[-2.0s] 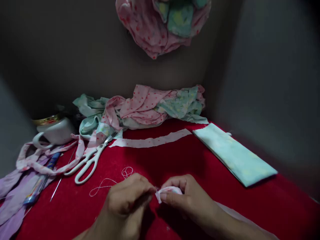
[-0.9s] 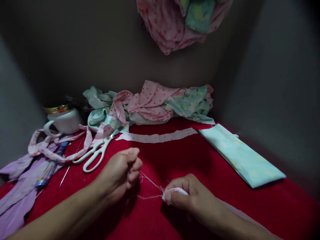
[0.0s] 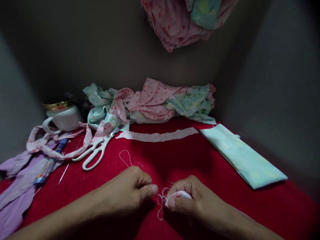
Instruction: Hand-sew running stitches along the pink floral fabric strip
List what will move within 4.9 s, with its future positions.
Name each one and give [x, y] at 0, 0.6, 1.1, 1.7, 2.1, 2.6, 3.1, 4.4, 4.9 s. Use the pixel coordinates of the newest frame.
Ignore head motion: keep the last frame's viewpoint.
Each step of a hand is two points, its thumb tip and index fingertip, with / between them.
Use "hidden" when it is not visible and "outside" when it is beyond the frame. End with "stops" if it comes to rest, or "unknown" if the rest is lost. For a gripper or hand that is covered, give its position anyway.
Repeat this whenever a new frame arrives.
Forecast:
pink floral fabric strip: [178, 194] [178, 196] [178, 196] [178, 197] [177, 197] [174, 197] [171, 196] stops
sewing needle with thread: [158, 194] [98, 136] [149, 179] [133, 153] [159, 194] [154, 183] [155, 182] [155, 199] [158, 198]
left hand: [158, 189]/[143, 200] [100, 124]/[100, 132] [156, 171]/[131, 178] [138, 146]/[119, 154] [163, 204]/[155, 225] [164, 201]/[160, 217] [160, 198]/[158, 203] [147, 199]/[148, 219] [153, 198]/[150, 220]
right hand: [168, 204]/[169, 213] [168, 208]/[170, 214] [167, 206]/[169, 214] [166, 210]/[167, 216] [164, 206]/[162, 211] [162, 204]/[160, 211] [164, 199]/[161, 205] stops

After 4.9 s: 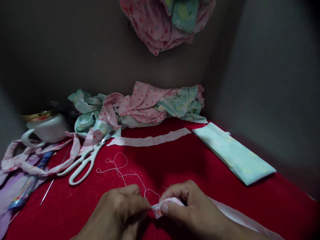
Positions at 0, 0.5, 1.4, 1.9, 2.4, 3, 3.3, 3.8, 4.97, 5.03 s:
pink floral fabric strip: [166, 203] [166, 204] [175, 203] [170, 208] [171, 209] [170, 208] [171, 209] [170, 209] [168, 206] [167, 205]
sewing needle with thread: [152, 208] [154, 208] [166, 201] [127, 182] [98, 168] [137, 192] [102, 146] [151, 191] [150, 200] [150, 201]
left hand: [146, 210]/[144, 235] [149, 210]/[152, 232] [161, 208]/[164, 220] unknown
right hand: [160, 209]/[156, 217] [164, 212]/[157, 221] [159, 212]/[164, 222] [167, 220]/[157, 230] [169, 224]/[161, 234] [169, 224]/[161, 234] [168, 222]/[160, 231] [168, 223]/[159, 232] [164, 217]/[157, 225] [163, 214]/[156, 223]

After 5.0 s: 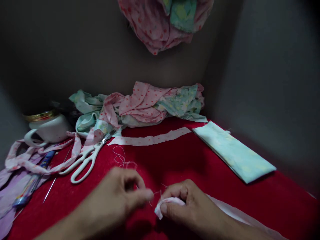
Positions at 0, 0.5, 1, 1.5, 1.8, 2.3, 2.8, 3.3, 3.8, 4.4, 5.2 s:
pink floral fabric strip: [167, 201] [163, 204] [161, 207] [160, 207] [160, 207] [160, 207] [160, 207] [160, 212] [160, 212] [172, 203] [167, 208]
sewing needle with thread: [150, 197] [151, 197] [146, 197] [149, 203] [149, 205] [150, 205] [150, 205] [154, 207] [157, 207] [165, 201] [127, 176]
left hand: [150, 189]/[141, 198] [152, 209]/[143, 224] [145, 193]/[149, 203] [137, 207]/[138, 231] [138, 210]/[138, 231] [136, 213]/[141, 234] [143, 208]/[149, 230] [146, 212]/[159, 219] [159, 214]/[160, 221] [163, 208]/[164, 217] unknown
right hand: [162, 211]/[156, 219] [161, 211]/[161, 216] [160, 212]/[156, 219] [156, 211]/[155, 219] [155, 213]/[154, 217] [156, 216]/[155, 216] [158, 213]/[158, 217] [161, 213]/[162, 214] [162, 211]/[161, 214] [158, 213]/[164, 218] [167, 216]/[163, 229]

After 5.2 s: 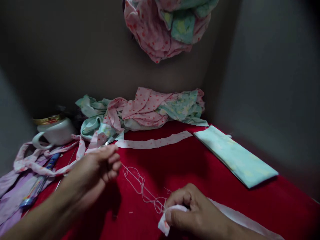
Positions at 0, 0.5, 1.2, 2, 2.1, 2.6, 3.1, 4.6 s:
pink floral fabric strip: [169, 212] [169, 211] [168, 212] [168, 210] [168, 210] [167, 209] [164, 209] [166, 203]
sewing needle with thread: [130, 179] [112, 166] [102, 150] [134, 174] [133, 174] [134, 187] [134, 184] [158, 205]
right hand: [169, 220]/[165, 233] [168, 221]/[167, 233] [168, 220]/[164, 232] [167, 219]/[162, 230] [166, 219]/[161, 230] [162, 218]/[163, 222] [168, 211]/[165, 215] [168, 209]/[167, 213]

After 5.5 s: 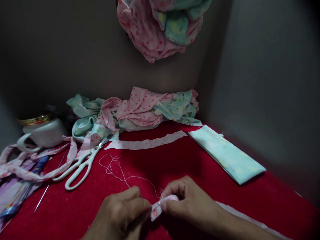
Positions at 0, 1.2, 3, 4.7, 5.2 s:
pink floral fabric strip: [161, 203] [161, 210] [160, 209] [165, 226] [165, 227]
sewing needle with thread: [153, 207] [155, 210] hidden [156, 204] [105, 137]
left hand: [147, 208]/[149, 229] [153, 210]/[156, 232] unknown
right hand: [163, 210]/[161, 212] [164, 212]/[156, 219] [163, 213]/[156, 217] [167, 236]/outside [168, 235]/outside

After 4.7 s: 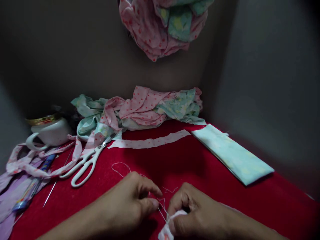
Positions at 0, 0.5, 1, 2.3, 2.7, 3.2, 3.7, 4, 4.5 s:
pink floral fabric strip: [168, 225] [169, 226] [166, 225] [158, 203] [157, 207] [162, 199] [160, 202] [159, 201] [159, 206]
sewing needle with thread: [159, 203] [108, 136] hidden [126, 172] stops
left hand: [157, 201]/[162, 208] [107, 135]/[107, 141] unknown
right hand: [170, 235]/outside [172, 234]/outside [169, 233]/outside [163, 203]/[160, 214] [165, 208]/[160, 215] [162, 204]/[160, 211] [164, 206]/[163, 212] [166, 201]/[164, 211] [166, 205]/[163, 211]

